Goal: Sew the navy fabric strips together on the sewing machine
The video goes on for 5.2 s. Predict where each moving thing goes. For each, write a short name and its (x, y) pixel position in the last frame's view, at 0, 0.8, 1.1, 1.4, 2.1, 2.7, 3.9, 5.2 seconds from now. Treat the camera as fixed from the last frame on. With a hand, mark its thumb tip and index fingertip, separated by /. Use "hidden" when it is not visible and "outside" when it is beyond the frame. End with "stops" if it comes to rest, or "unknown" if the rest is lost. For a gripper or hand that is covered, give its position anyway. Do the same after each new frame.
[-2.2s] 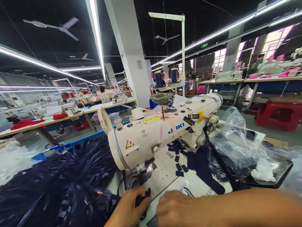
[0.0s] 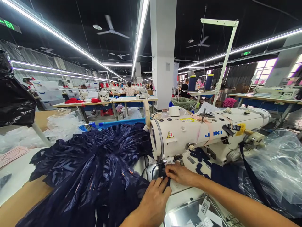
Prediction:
navy fabric strip: (163, 173) (164, 177) (163, 176) (164, 176) (163, 174) (157, 172) (160, 169) (156, 166)
left hand: (162, 201)/(169, 195) (162, 189)/(164, 179) (161, 187)/(163, 177) (161, 186)/(162, 176) (162, 183)/(162, 173) (149, 179)/(159, 174) (155, 182)/(165, 178) (152, 171)/(159, 171)
right hand: (169, 174)/(168, 178) (172, 174)/(164, 173) (173, 172)/(163, 172) (175, 171)/(163, 170) (172, 169)/(163, 167) (169, 179)/(163, 175) (170, 177)/(167, 178) (165, 162)/(160, 161)

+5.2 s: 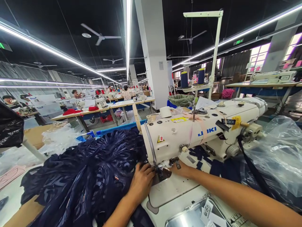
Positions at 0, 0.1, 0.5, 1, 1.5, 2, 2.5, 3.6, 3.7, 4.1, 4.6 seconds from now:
navy fabric strip: hidden hidden (147, 213) (147, 213) (147, 213) (154, 201) (161, 189) (160, 183) (158, 183) (158, 180) (161, 178)
left hand: (150, 177)/(158, 177) (151, 176)/(156, 178) (149, 176)/(155, 169) (149, 174)/(156, 167) (149, 173)/(155, 166) unknown
right hand: (165, 165)/(160, 165) (164, 165)/(160, 165) (166, 171)/(165, 171) (165, 170)/(162, 171) (167, 172)/(162, 172) (189, 154)/(188, 160) (191, 174)/(190, 173) (166, 177)/(166, 182) (166, 177)/(166, 182) (166, 178)/(166, 179) (171, 178)/(164, 178)

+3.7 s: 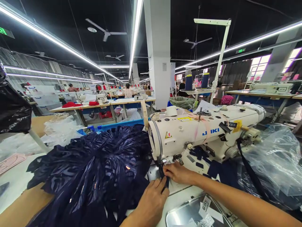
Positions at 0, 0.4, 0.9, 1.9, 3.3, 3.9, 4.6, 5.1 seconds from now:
navy fabric strip: (163, 175) (163, 173) (165, 171) (165, 168) stops
left hand: (159, 197)/(168, 193) (158, 196)/(168, 192) (162, 189)/(168, 182) (163, 179)/(168, 176) (163, 189)/(171, 182) (161, 190)/(170, 181) (162, 187)/(169, 179) (161, 182)/(168, 175)
right hand: (167, 173)/(167, 177) (167, 173)/(166, 175) (172, 174)/(165, 173) (174, 169)/(163, 168) (174, 175)/(168, 174) (173, 173)/(164, 172) (173, 171)/(164, 170) (173, 168)/(164, 167)

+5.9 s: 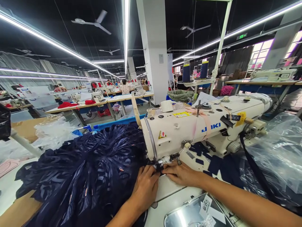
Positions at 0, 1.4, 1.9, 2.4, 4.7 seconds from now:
navy fabric strip: (158, 170) (157, 168) (153, 166) (152, 168) (149, 164)
left hand: (156, 179)/(163, 176) (149, 180)/(160, 174) (153, 172)/(155, 174) (152, 172)/(155, 167) (153, 185)/(157, 181)
right hand: (168, 174)/(161, 175) (168, 178)/(161, 173) (163, 161)/(159, 162) unknown

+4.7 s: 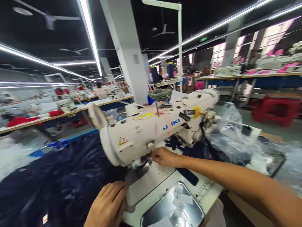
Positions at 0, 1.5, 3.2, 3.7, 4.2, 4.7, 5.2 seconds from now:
navy fabric strip: hidden (107, 206) (138, 173) (136, 182) (138, 185) (140, 181) (141, 179)
right hand: (154, 161)/(155, 165) (125, 201)/(122, 202) (161, 168)/(162, 169) (157, 170)/(155, 173) (155, 168)/(154, 168) (152, 169)/(151, 169) (149, 172)/(149, 175)

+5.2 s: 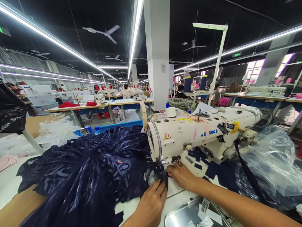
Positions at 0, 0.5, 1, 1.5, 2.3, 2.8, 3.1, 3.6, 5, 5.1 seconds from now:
navy fabric strip: (163, 177) (162, 175) (162, 178) (161, 181) (161, 178) (162, 176) (157, 173) (158, 171) stops
left hand: (159, 202)/(168, 190) (159, 200)/(167, 193) (159, 199)/(168, 190) (159, 193)/(163, 177) (163, 185)/(162, 174) (163, 185)/(165, 176) (150, 182)/(158, 184) (153, 182)/(163, 178) (153, 186)/(163, 180) (153, 186)/(164, 180)
right hand: (171, 172)/(170, 175) (166, 174)/(166, 179) (169, 179)/(166, 181) (174, 173)/(163, 173) (175, 174)/(162, 170) (173, 172)/(162, 169) (169, 178)/(164, 176) (169, 176)/(162, 178) (171, 178)/(164, 178) (171, 178)/(165, 178)

